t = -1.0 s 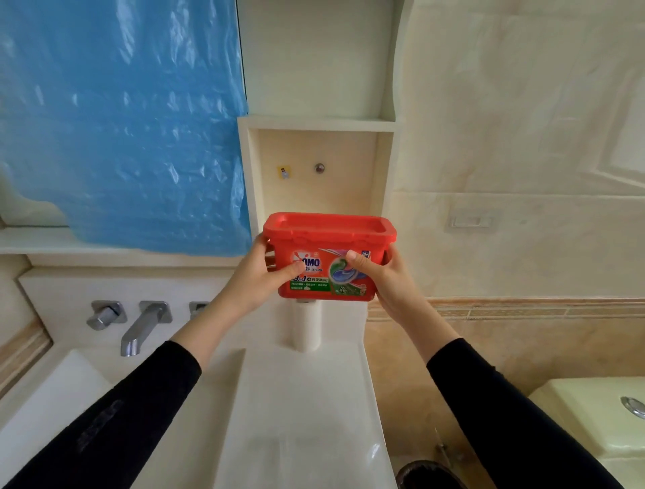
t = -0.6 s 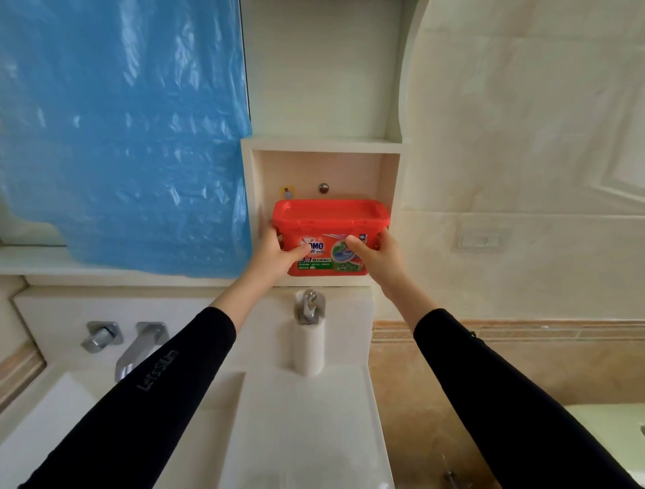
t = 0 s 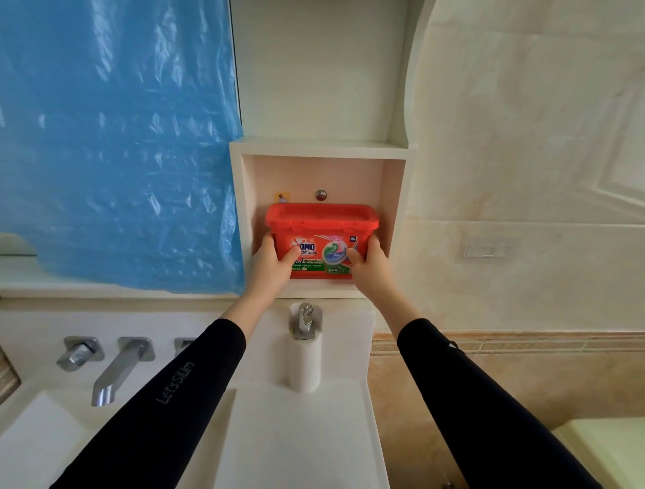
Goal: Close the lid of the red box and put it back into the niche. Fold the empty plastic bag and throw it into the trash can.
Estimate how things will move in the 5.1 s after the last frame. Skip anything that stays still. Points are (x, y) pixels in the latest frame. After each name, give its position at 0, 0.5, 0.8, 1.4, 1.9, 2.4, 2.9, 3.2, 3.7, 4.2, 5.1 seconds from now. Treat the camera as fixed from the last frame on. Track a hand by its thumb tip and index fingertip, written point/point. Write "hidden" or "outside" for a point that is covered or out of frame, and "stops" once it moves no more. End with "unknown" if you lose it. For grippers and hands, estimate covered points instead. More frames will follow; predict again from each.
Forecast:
clear plastic bag: outside outside outside outside outside outside (335, 446) (330, 438) (327, 469) (336, 476) (476, 470)
left hand: (298, 245)/(285, 238) (294, 280)/(273, 258) (299, 336)/(288, 342) outside outside (301, 461)/(300, 472) (287, 378)/(266, 352) (315, 430)/(311, 405) (290, 417)/(299, 408) (311, 442)/(315, 419) (415, 430)/(418, 424)
right hand: (352, 248)/(357, 240) (347, 279)/(367, 256) (350, 334)/(358, 336) (370, 451)/(378, 446) (361, 463)/(367, 456) outside/(337, 440) (341, 441)/(336, 427) (343, 410)/(333, 414) (361, 417)/(344, 407) (381, 428)/(350, 407) (488, 476)/(483, 451)

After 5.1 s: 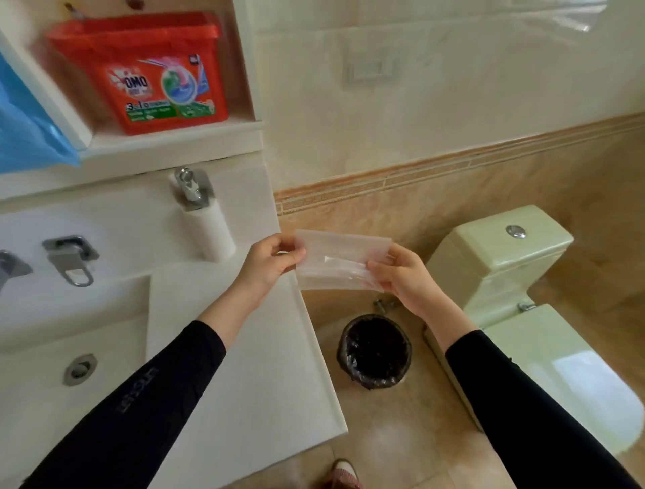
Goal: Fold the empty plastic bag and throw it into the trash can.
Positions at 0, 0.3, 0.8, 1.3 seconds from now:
clear plastic bag: (343, 261) (409, 264) (438, 300) (411, 337)
left hand: (304, 253)/(303, 246) (363, 242)/(364, 238) (396, 279)/(399, 280) (377, 316)/(379, 317)
right hand: (367, 268)/(362, 252) (435, 282)/(431, 264) (457, 317)/(457, 301) (425, 350)/(428, 344)

